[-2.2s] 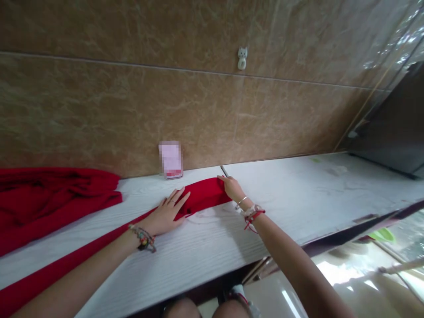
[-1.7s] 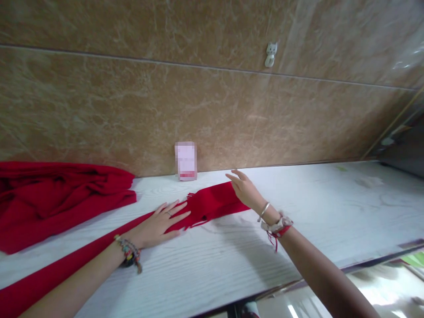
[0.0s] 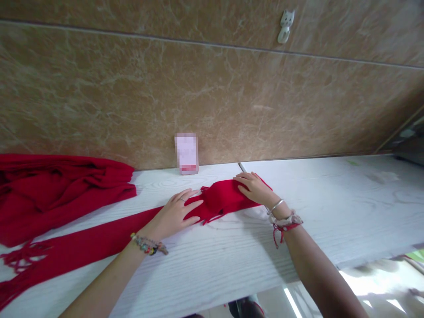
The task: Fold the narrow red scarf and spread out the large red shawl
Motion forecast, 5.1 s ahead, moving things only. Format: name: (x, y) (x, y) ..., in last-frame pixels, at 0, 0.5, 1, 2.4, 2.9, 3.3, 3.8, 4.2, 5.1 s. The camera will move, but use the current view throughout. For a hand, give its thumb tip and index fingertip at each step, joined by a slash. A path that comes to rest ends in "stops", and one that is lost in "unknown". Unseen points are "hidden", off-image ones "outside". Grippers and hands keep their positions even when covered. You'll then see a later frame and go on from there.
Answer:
narrow red fringed scarf: (195, 204) (200, 206) (199, 208) (199, 205) (199, 207) (200, 210) (195, 209) (202, 208) (205, 211)
left hand: (198, 215)/(203, 203) (196, 215)/(201, 210) (189, 211)/(198, 207) (193, 214)/(200, 210) (198, 223)/(203, 222) (198, 223)/(203, 205) (190, 202)/(191, 192) (219, 187)/(220, 188) (215, 192)/(212, 196)
right hand: (238, 187)/(230, 182) (228, 203)/(220, 197) (232, 202)/(224, 201) (236, 195)/(227, 198) (233, 200)/(230, 204) (222, 199)/(216, 187) (222, 199)/(218, 184) (224, 200)/(224, 181) (229, 194)/(227, 183)

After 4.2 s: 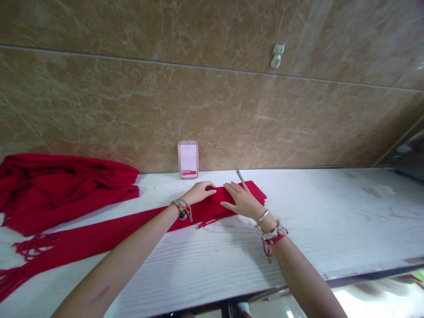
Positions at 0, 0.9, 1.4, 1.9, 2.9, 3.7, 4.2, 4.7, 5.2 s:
narrow red fringed scarf: (199, 210) (201, 213) (203, 210) (197, 205) (198, 210) (190, 212) (188, 214) (183, 215) (180, 214)
left hand: (216, 191)/(217, 192) (211, 196)/(209, 199) (199, 209)/(198, 197) (186, 205)/(184, 193) (188, 211)/(186, 197) (185, 223)/(182, 202) (184, 212)/(186, 199) (182, 205)/(182, 206) (187, 204)/(191, 202)
right hand: (220, 204)/(221, 186) (225, 198)/(223, 188) (222, 200)/(219, 191) (239, 188)/(237, 181) (229, 205)/(220, 197) (203, 222)/(198, 220) (196, 223)/(192, 221) (189, 223)/(189, 223) (189, 222)/(186, 220)

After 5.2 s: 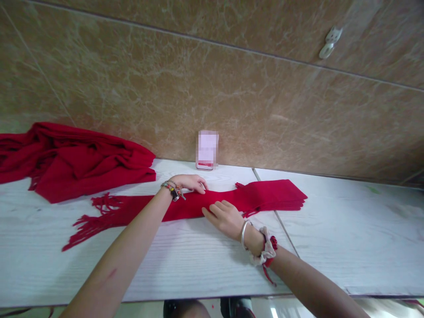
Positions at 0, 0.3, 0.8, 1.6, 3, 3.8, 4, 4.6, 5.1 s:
narrow red fringed scarf: (197, 204) (195, 202) (196, 203) (206, 200) (277, 190) (278, 194) (280, 195) (277, 194) (276, 195)
left hand: (205, 195)/(207, 193) (206, 192)/(208, 189) (208, 192)/(211, 189) (215, 185)/(214, 183) (279, 203)/(272, 178) (269, 189)/(279, 182) (264, 192)/(277, 184) (270, 195)/(276, 182) (262, 199)/(272, 187)
right hand: (207, 213)/(204, 211) (209, 211)/(203, 209) (210, 211)/(204, 208) (216, 204)/(217, 202) (308, 176)/(309, 175) (301, 185)/(301, 181) unknown

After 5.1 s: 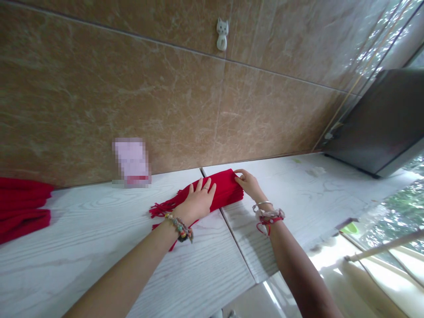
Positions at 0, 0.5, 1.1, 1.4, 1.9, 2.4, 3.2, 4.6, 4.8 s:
narrow red fringed scarf: (219, 192) (214, 192) (207, 196) (184, 204) (158, 219) (149, 213) (153, 224) (160, 222) (163, 220)
left hand: (202, 202)/(213, 184) (214, 210)/(214, 186) (197, 214)/(203, 194) (158, 230)/(160, 208) (122, 224)/(131, 210) (115, 231)/(128, 218) (144, 244)/(150, 213) (138, 259)/(155, 222) (143, 264)/(156, 225)
right hand: (236, 179)/(232, 175) (222, 182)/(216, 176) (229, 184)/(223, 176) (216, 190)/(211, 180) (192, 193)/(184, 185) (125, 247)/(129, 247) (164, 221)/(155, 213) (169, 205)/(163, 193) (180, 203)/(171, 196)

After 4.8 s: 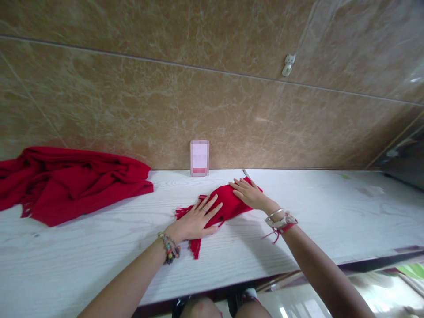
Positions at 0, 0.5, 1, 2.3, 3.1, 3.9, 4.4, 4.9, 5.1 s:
narrow red fringed scarf: (225, 203) (216, 206) (222, 197) (231, 199) (232, 200) (233, 202) (234, 200) stops
left hand: (216, 229)/(223, 205) (204, 202)/(207, 192) (202, 201)/(203, 198) (224, 180)/(223, 173) (224, 188)/(224, 177) (227, 191)/(227, 183) (223, 187)/(226, 183) (230, 209)/(229, 192) (230, 214)/(231, 190)
right hand: (235, 193)/(227, 187) (228, 206)/(220, 198) (206, 217)/(204, 218) (248, 189)/(245, 182) (234, 178)/(229, 174) (236, 189)/(230, 186) (243, 182)/(233, 183) (260, 182)/(245, 180) (251, 184)/(239, 185)

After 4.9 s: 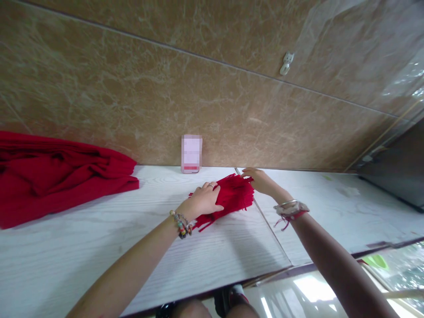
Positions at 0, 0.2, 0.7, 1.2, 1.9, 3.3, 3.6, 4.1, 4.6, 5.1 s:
narrow red fringed scarf: (227, 195) (228, 197) (229, 195) (228, 197) (229, 196) (210, 215) (212, 215) (203, 200) (201, 197) (200, 197)
left hand: (222, 209)/(221, 191) (221, 214)/(223, 189) (216, 220)/(227, 198) (214, 218)/(225, 199) (216, 218)/(225, 199) (184, 200)/(199, 193) (187, 208)/(209, 184) (187, 210)/(197, 184) (188, 208)/(197, 182) (182, 205)/(194, 183)
right hand: (253, 181)/(238, 179) (244, 183)/(232, 184) (258, 182)/(249, 184) (250, 187)/(243, 189) (254, 182)/(244, 180) (216, 180)/(210, 176) (227, 191)/(220, 188) (226, 192)/(220, 188) (205, 219)/(211, 189) (208, 213)/(211, 192)

